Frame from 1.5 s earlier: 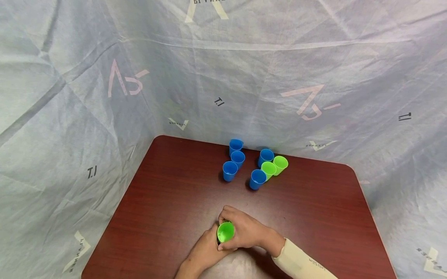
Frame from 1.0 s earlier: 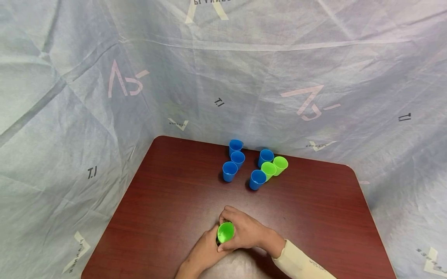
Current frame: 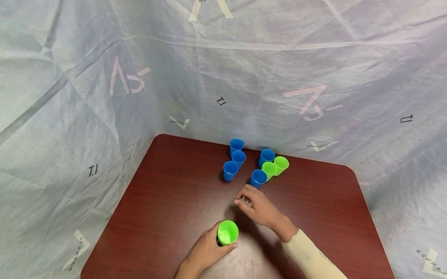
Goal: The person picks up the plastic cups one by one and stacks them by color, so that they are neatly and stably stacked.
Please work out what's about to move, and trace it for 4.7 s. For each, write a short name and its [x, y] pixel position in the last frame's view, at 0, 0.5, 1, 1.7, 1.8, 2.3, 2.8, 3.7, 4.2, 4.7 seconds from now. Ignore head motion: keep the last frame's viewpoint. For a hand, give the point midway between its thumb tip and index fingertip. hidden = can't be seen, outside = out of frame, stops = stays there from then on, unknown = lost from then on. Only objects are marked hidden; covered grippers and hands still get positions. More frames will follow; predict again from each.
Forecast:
right hand: [236, 202] [261, 175] [269, 169] [267, 171] [267, 171] [267, 171] [267, 172] [267, 176] [267, 173] [266, 172]

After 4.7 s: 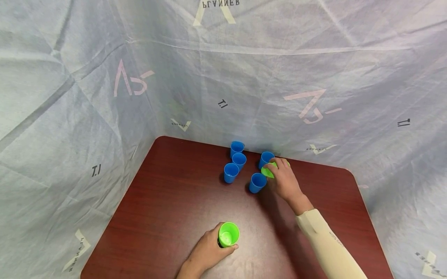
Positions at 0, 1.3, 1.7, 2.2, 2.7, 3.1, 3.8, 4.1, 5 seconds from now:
green plastic cup: [269, 170] [264, 173] [263, 175] [259, 176] [252, 181] [249, 185] [242, 201] [244, 211] [238, 216]
right hand: [266, 174] [263, 177] [261, 178] [260, 182] [254, 187] [252, 191] [242, 205] [240, 209] [231, 218]

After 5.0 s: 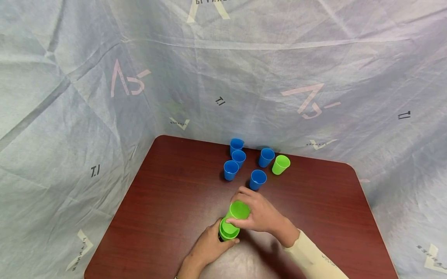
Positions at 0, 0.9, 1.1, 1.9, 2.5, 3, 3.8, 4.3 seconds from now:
green plastic cup: [237, 214] [232, 224] stops
right hand: [230, 215] [223, 229] [223, 231] [219, 235] [219, 234] [225, 225] [235, 212] [246, 198]

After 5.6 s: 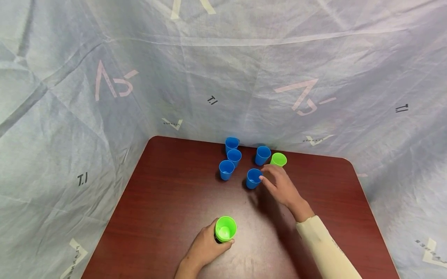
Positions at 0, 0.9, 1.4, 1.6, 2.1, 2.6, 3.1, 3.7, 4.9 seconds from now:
right hand: [262, 175] [272, 162] [274, 159] [274, 159] [274, 158] [273, 157] [274, 158] [274, 160] [281, 162]

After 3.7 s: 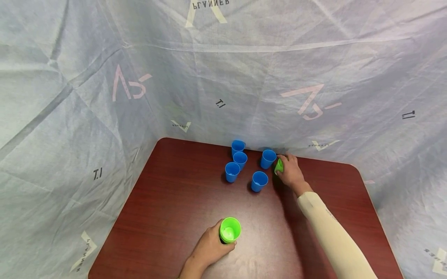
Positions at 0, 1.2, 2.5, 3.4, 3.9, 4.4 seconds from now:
green plastic cup: [279, 166] [286, 168] [284, 166] [271, 176] [264, 181] [254, 191]
right hand: [279, 163] [287, 165] [293, 160] [282, 168] [275, 172] [265, 180]

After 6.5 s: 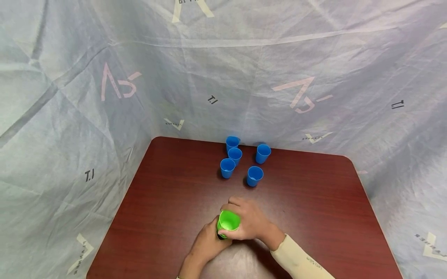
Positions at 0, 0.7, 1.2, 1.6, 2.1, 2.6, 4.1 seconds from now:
stack of green plastic cups: [225, 236] [219, 229] [209, 224] [200, 222] stops
green plastic cup: [228, 222] [220, 219] [209, 214] [199, 214] stops
blue plastic cup: [254, 176] [254, 176] [254, 176] [254, 178] [254, 178] [254, 177] [251, 193]
left hand: [230, 229] [223, 224] [212, 222] [201, 222] [207, 250] [223, 254] [234, 235]
right hand: [221, 224] [226, 211] [243, 184] [248, 176] [250, 175] [252, 173] [252, 193]

